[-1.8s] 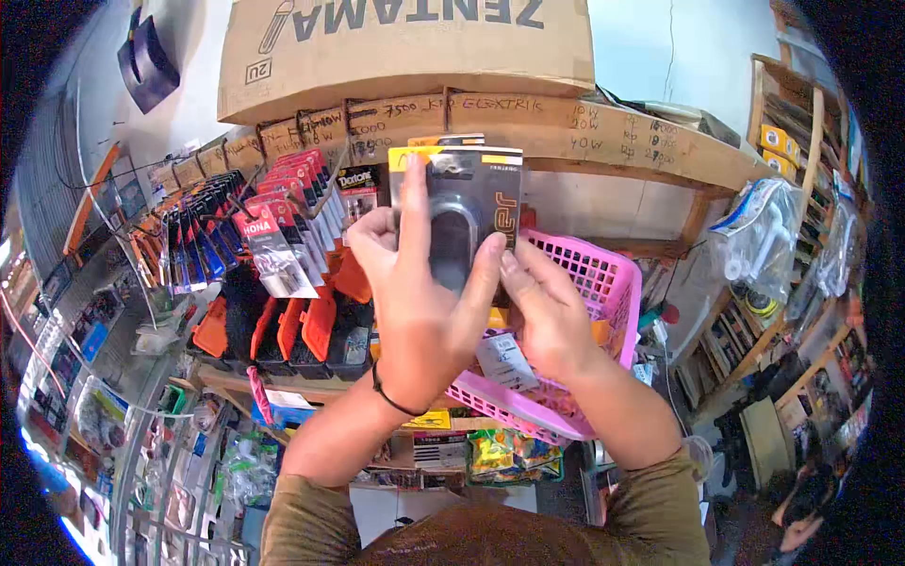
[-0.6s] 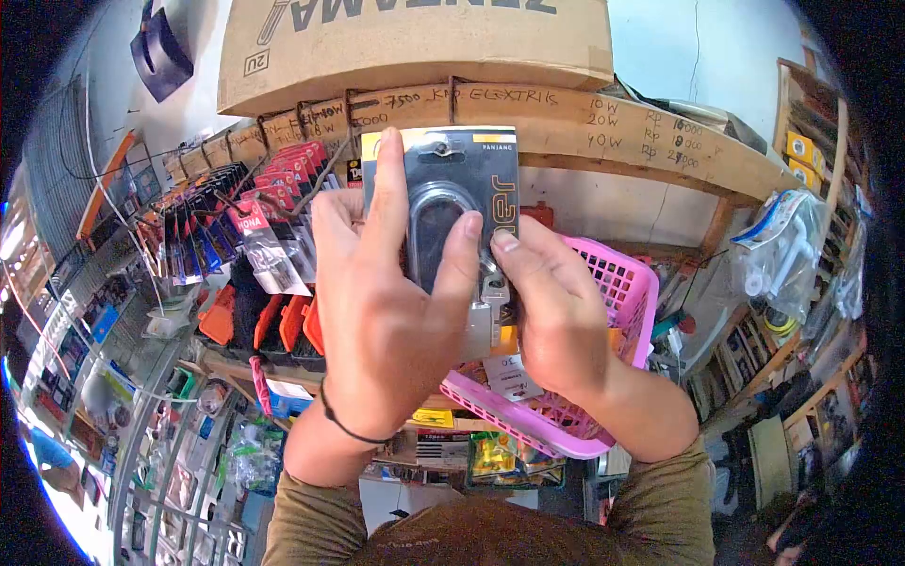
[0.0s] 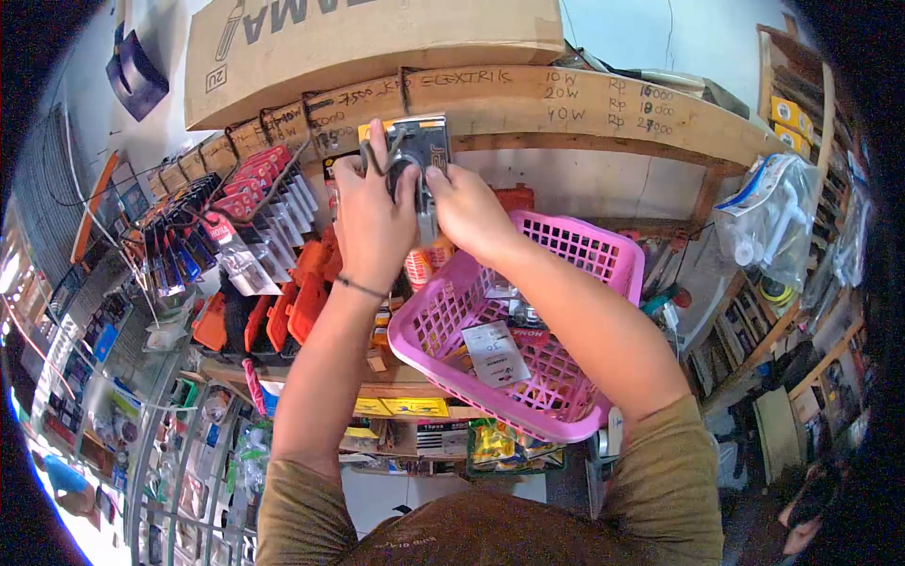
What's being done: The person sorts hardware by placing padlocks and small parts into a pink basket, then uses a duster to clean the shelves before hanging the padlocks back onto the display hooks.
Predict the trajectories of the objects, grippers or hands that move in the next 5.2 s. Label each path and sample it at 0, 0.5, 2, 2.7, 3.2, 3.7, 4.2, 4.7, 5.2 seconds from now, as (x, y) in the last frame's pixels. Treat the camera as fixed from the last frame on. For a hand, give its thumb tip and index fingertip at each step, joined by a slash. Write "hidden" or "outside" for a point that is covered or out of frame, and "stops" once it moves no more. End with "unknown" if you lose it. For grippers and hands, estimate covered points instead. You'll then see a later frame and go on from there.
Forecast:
orange carded padlock pack: hidden hidden (489, 352) (478, 311) (470, 369) (289, 494) (275, 524) (266, 439) (309, 405)
orange carded padlock pack: (495, 354) (495, 354) (573, 336) (553, 333) stops
black feather duster with pink handle: (240, 314) (240, 314) (240, 314) (240, 314) (240, 314) (240, 314) (240, 335) (357, 458) (362, 457)
left hand: (411, 173)/(376, 123) (424, 233)/(386, 194) (501, 334)/(508, 326) (461, 289)/(468, 282) (433, 375)/(480, 358) (254, 495)/(297, 470) (251, 536)/(268, 503) (236, 455)/(252, 414) (282, 430)/(300, 399)
right hand: (431, 167)/(431, 186) (542, 277)/(554, 282) (606, 337)/(576, 310) (533, 320)/(515, 297) (495, 354)/(483, 344) (316, 428)/(321, 429) (251, 377)/(260, 402) (432, 492)/(441, 486) (465, 497)/(477, 490)

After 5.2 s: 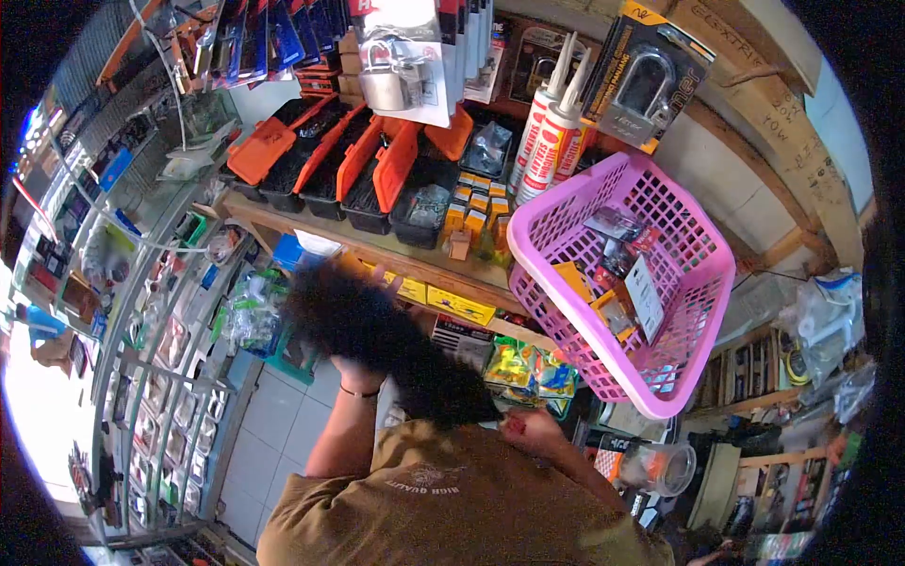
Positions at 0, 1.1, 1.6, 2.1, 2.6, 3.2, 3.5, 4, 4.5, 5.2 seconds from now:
orange carded padlock pack: (371, 280) (354, 279) (327, 284) (316, 305) (308, 322) (306, 313) (310, 311) (284, 348) (256, 338) (723, 149)
black feather duster with pink handle: (396, 351) (392, 353) (374, 350) (362, 350) (384, 322) (386, 323) (383, 305) (276, 164) (293, 148) (293, 148)
left hand: (328, 306)/(357, 269) (315, 304)/(351, 272) (277, 318)/(324, 276) (294, 309)/(310, 296) (287, 308)/(311, 283) (272, 305)/(308, 281) (263, 313)/(292, 286) (267, 370)/(274, 333) (260, 388)/(249, 328) (724, 221)/(768, 94)
right hand: (497, 429)/(507, 423) (503, 426)/(512, 419) (481, 427)/(495, 421) (459, 424)/(473, 421) (461, 424)/(473, 418) (464, 413)/(479, 409) (450, 408)/(465, 407) (280, 250)/(290, 269) (306, 273)/(331, 237) (765, 237)/(759, 175)

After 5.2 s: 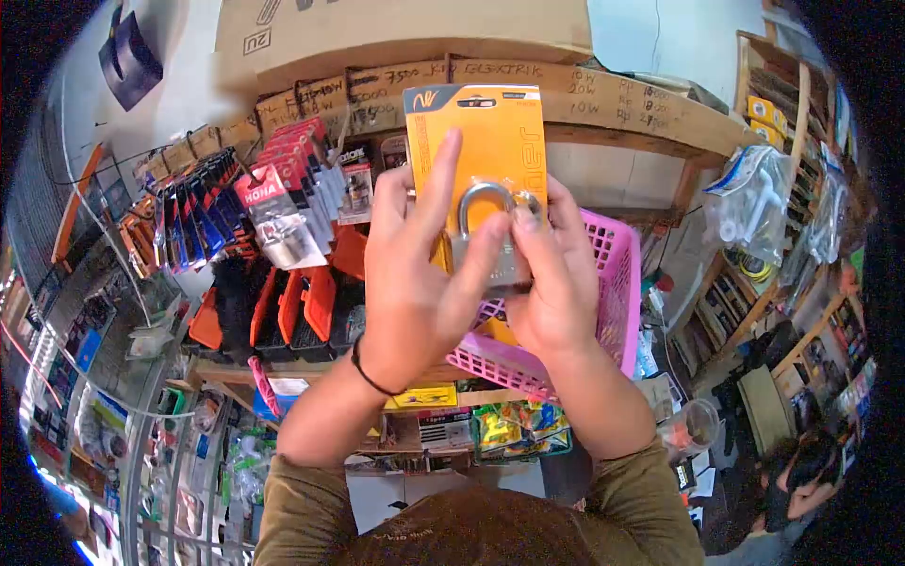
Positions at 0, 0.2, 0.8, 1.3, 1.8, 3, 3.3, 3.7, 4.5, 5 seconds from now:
orange carded padlock pack: (477, 184) (471, 200) (450, 150) (441, 167) (441, 167) (441, 167) (441, 167) hidden hidden hidden
orange carded padlock pack: (558, 309) (558, 309) (558, 309) (558, 306) (582, 278) (497, 183) (479, 213) (458, 161) stops
left hand: (489, 231)/(455, 138) (481, 221)/(448, 142) (463, 179)/(445, 125) (556, 304)/(547, 294) (529, 302)/(517, 298) (447, 151)/(476, 140) (433, 182)/(456, 171) (438, 162)/(421, 181) (546, 322)/(534, 320) (559, 358)/(548, 342)
right hand: (522, 218)/(517, 177) (512, 216)/(502, 184) (482, 189)/(502, 205) (563, 332)/(569, 294) (592, 276)/(579, 270) (508, 114)/(473, 112) (488, 152)/(461, 159) (464, 143)/(487, 157) (576, 307)/(574, 300) (583, 314)/(582, 307)

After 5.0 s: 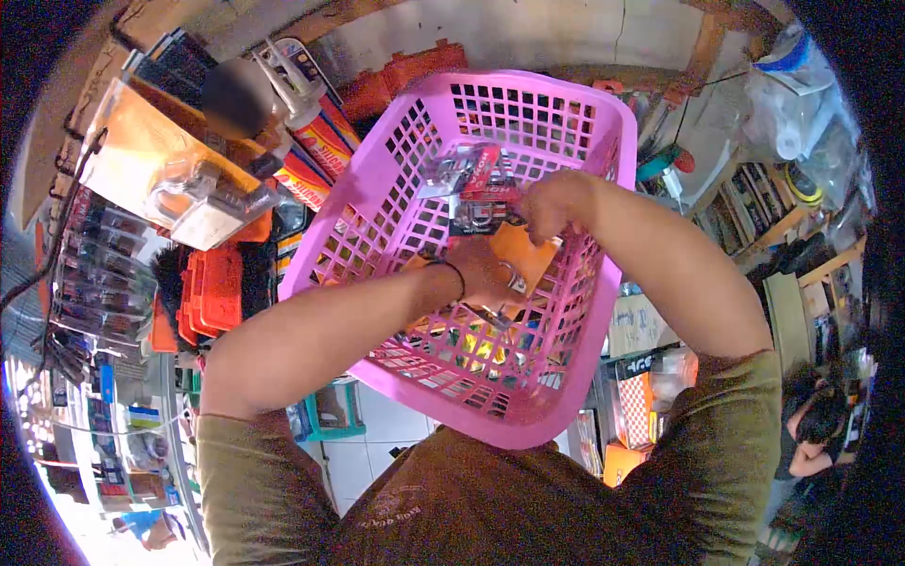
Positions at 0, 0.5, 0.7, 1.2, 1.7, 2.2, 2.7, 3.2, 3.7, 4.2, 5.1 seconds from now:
orange carded padlock pack: (520, 262) (474, 247) (273, 362) (111, 367) (168, 184) (152, 208) stops
orange carded padlock pack: (414, 298) (414, 298) (414, 298) (414, 298) (414, 298) (414, 298) (427, 290) (432, 290) (266, 528) (282, 494) (229, 431)
black feather duster with pink handle: (176, 311) (176, 311) (176, 311) (176, 311) (176, 311) (176, 311) (176, 311) (176, 311) (176, 311) (176, 311) (297, 431)
left hand: (509, 311)/(500, 278) (441, 249)/(453, 234) (176, 355)/(217, 290) (37, 368)/(48, 323) (122, 185)/(138, 203) (423, 305)/(401, 276) (415, 317)/(411, 286) (439, 298)/(448, 272) (295, 514)/(323, 462) (256, 496)/(270, 467) (226, 460)/(226, 427)
right hand: (540, 251)/(544, 234) (474, 200)/(487, 186) (126, 263)/(153, 202) unknown

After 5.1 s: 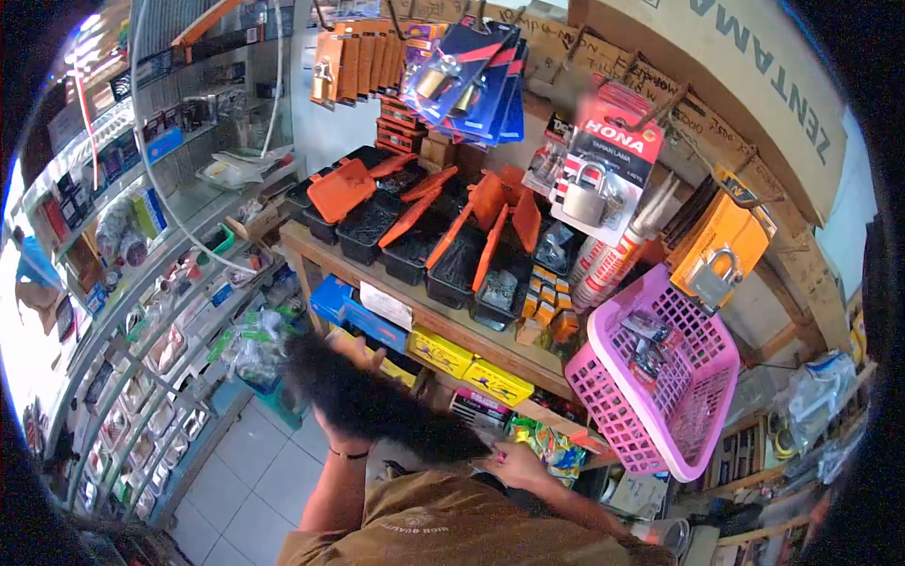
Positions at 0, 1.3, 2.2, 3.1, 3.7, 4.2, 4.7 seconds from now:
orange carded padlock pack: (351, 354) hidden hidden (352, 387) (362, 430) (709, 381) (747, 299)
black feather duster with pink handle: (389, 408) (423, 409) (435, 419) (393, 324) (384, 203) stops
left hand: (311, 377)/(343, 345) (363, 352)/(401, 331) (358, 357)/(394, 345) (295, 369)/(344, 355) (310, 404)/(354, 382) (716, 350)/(715, 326) (763, 238)/(755, 235)
right hand: (474, 462)/(495, 462) (493, 485)/(506, 481) (507, 485)/(525, 489) (452, 435)/(473, 452) (392, 301)/(394, 301) (729, 382)/(728, 353) (780, 268)/(757, 260)

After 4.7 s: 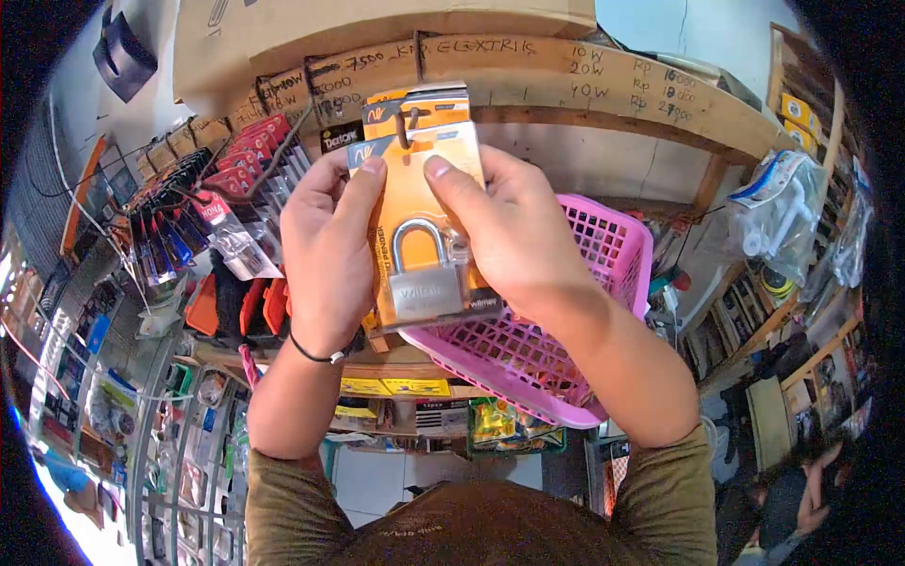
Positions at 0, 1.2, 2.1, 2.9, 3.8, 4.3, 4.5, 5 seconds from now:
orange carded padlock pack: (421, 229) (425, 177) stops
red HONA padlock pack: hidden (536, 256) (554, 292) (232, 274) (297, 200) (309, 182) (311, 169) (319, 149)
left hand: (373, 154)/(386, 152) (517, 281)/(528, 233) (551, 315)/(549, 308) (259, 366)/(181, 250) (317, 253)/(267, 199) (331, 314)/(279, 261) (327, 344)/(290, 293) (304, 380)/(287, 350)
right hand: (437, 157)/(420, 170) (550, 261)/(556, 265) (569, 241)/(559, 247) (266, 234)/(252, 250) (309, 244)/(315, 175) (311, 213)/(320, 148) (315, 198)/(329, 134) (324, 171)/(324, 118)

